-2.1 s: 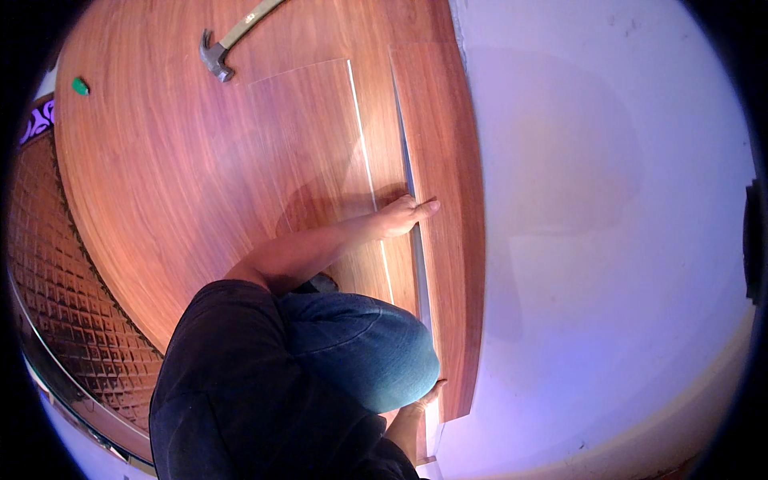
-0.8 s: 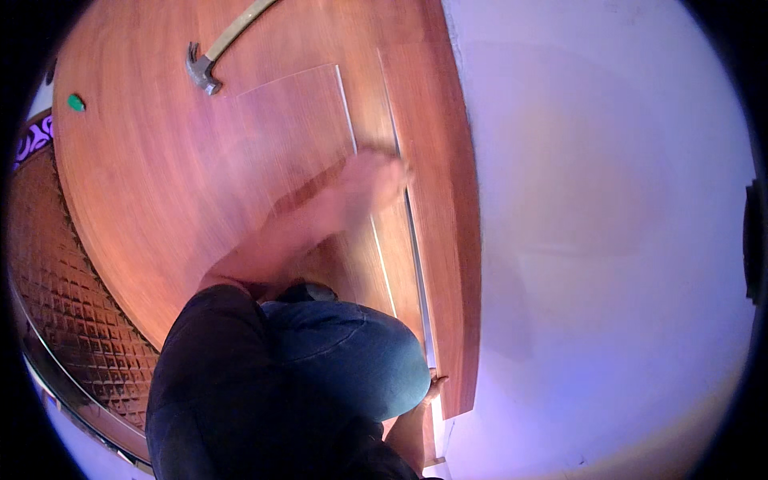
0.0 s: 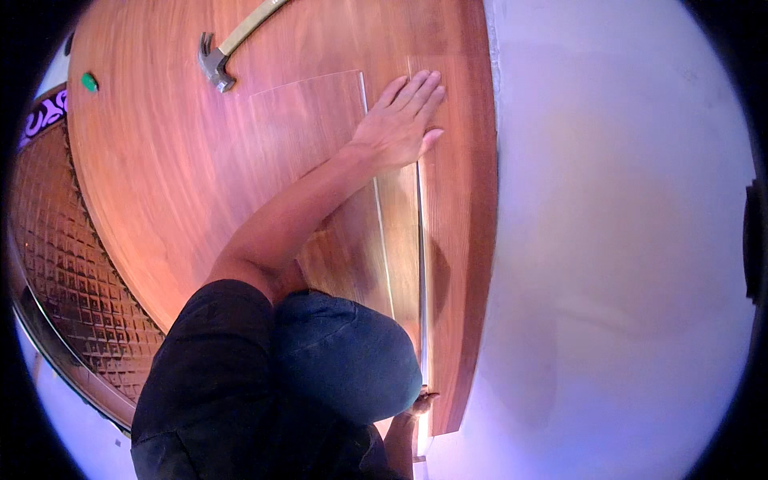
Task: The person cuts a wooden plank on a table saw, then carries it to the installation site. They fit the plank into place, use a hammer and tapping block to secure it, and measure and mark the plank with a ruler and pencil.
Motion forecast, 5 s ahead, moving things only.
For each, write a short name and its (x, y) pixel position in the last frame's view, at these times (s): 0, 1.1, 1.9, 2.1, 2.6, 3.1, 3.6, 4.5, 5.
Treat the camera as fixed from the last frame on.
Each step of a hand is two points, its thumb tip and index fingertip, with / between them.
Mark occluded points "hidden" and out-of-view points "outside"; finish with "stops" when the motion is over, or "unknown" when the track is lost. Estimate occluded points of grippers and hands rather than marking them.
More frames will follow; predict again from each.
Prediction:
narrow reddish-brown floor plank: (460, 228) (456, 219) (452, 275) (443, 289) (442, 290) (437, 287) (437, 284) (434, 292) (430, 284)
left hand: (439, 132)/(439, 87) (442, 129)/(445, 87) (450, 211)/(459, 162) (435, 236)/(451, 191) (420, 197)/(439, 150) (411, 174)/(434, 131) (418, 201)/(438, 153) (417, 185)/(438, 138) (404, 126)/(431, 91)
right hand: (434, 393)/(429, 385) (432, 382)/(430, 372) (435, 359)/(433, 352) (434, 353)/(432, 345) (431, 345)/(418, 341) (424, 354)/(411, 349) (446, 381)/(438, 384) stops

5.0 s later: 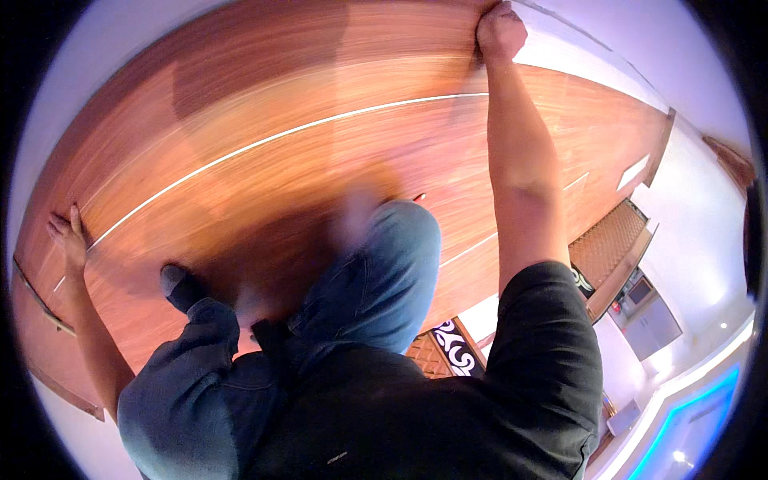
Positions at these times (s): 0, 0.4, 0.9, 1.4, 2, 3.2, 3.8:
narrow reddish-brown floor plank: (222, 62) (237, 58) (185, 87) (75, 158) stops
wide floor plank with white edge: (282, 192) (282, 192) (282, 192) (205, 200) (217, 153) (404, 163) (404, 163)
claw hammer with pale handle: (58, 322) (58, 322) (58, 322) (58, 322) (58, 322) (200, 200) (187, 217)
left hand: (73, 207)/(50, 212) (77, 209)/(55, 205) (105, 186)/(74, 192) (89, 268)/(76, 274) (96, 267)/(96, 263) (159, 297)/(147, 273) (53, 297)/(49, 296)
right hand: (504, 1)/(493, 17) (499, 7)/(498, 18) (517, 13)/(522, 20) (328, 123)/(319, 93) (346, 159)/(337, 114) (162, 287)/(158, 263) (207, 219)/(201, 210)

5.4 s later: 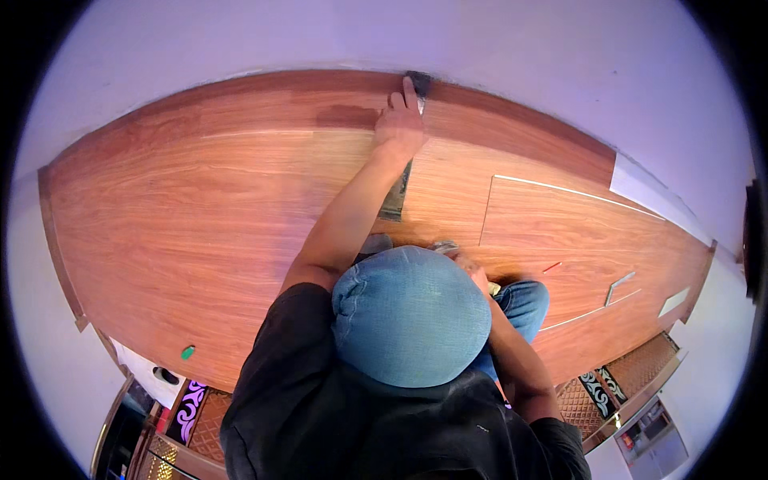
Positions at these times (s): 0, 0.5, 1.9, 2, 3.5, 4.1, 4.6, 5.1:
claw hammer with pale handle: (462, 262) (443, 241) (420, 202) (422, 197) (352, 183) (303, 195) (311, 185) (314, 196)
black metal pull bar: (404, 150) (406, 153) (408, 145) (409, 145) (293, 146) (289, 138) stops
left hand: (425, 125)/(403, 83) (408, 108)/(394, 76) (392, 119)/(393, 68) (396, 120)/(397, 68) (310, 102)/(290, 72) (299, 108)/(291, 66) (298, 108)/(292, 64) (302, 104)/(288, 66)
right hand: (438, 279)/(447, 267) (442, 250)/(448, 237) (429, 211)/(430, 199) (430, 202)/(432, 188) (360, 198)/(369, 187) (316, 206)/(324, 182) (326, 200)/(337, 176) (331, 211)/(337, 188)

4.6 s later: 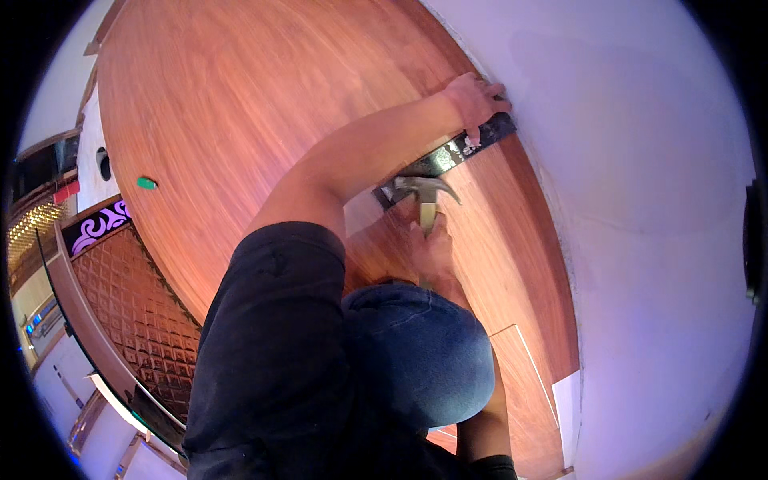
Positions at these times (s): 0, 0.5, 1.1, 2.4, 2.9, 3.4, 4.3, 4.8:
claw hammer with pale handle: (427, 212) (417, 220) (442, 255) stops
black metal pull bar: (446, 157) (449, 155) (435, 145) (433, 140) stops
green utility knife: (146, 184) (146, 184) (146, 184) (146, 184) (146, 184) (152, 168) (472, 40) (456, 25)
left hand: (475, 142)/(510, 110) (484, 145)/(508, 108) (478, 132)/(486, 86) (394, 123)/(390, 115) (196, 159)/(198, 161) (170, 168)/(168, 162) (460, 72)/(457, 44) (460, 75)/(459, 48)
right hand: (414, 224)/(435, 213) (405, 234)/(424, 218) (534, 283)/(551, 287) (437, 272)/(470, 259) (480, 294)/(496, 274) (394, 170)/(395, 148) (481, 54)/(482, 37) (462, 37)/(468, 23)

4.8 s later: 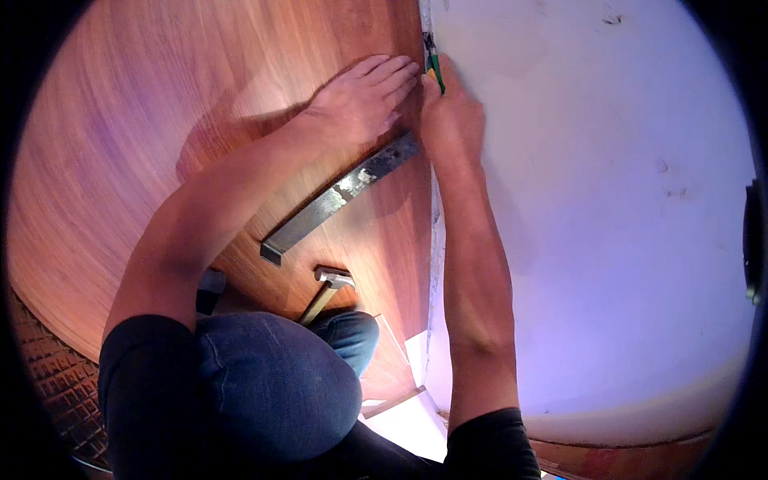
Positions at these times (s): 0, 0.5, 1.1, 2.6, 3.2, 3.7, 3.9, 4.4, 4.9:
green utility knife: (433, 66) (434, 70) (446, 89) (433, 67) (445, 86) (432, 68) (432, 62) (432, 76) (445, 92)
right hand: (429, 80)/(443, 59) (431, 89)/(445, 65) (438, 101)/(455, 80) (428, 86)/(444, 65) (437, 101)/(455, 77) (426, 84)/(444, 62) (427, 83)/(441, 63) (429, 95)/(444, 73) (438, 103)/(455, 80)

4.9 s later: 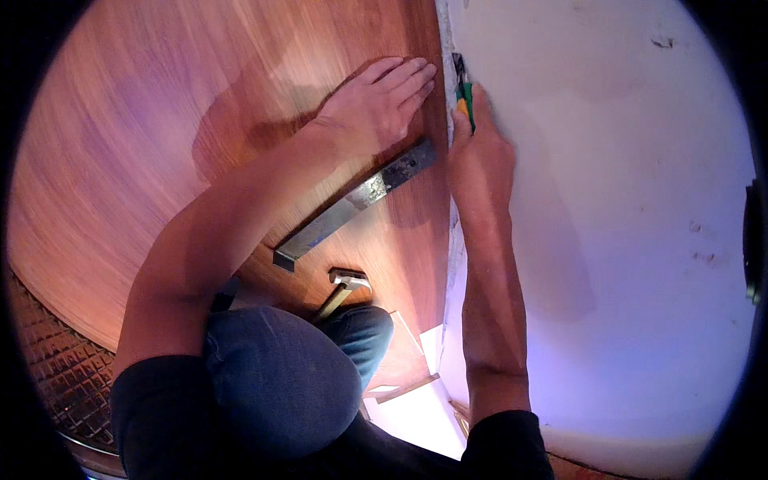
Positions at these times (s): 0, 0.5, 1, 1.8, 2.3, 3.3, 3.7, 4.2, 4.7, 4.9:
green utility knife: (464, 92) (449, 77) (456, 92) (452, 78) (458, 75) (450, 78) (451, 81) (451, 71) (451, 79) (455, 97)
right hand: (456, 107)/(475, 81) (444, 98)/(461, 72) (455, 112)/(473, 85) (448, 96)/(464, 70) (452, 97)/(470, 72) (443, 103)/(463, 77) (445, 109)/(463, 81) (447, 97)/(464, 71) (448, 99)/(463, 73) (457, 124)/(472, 99)

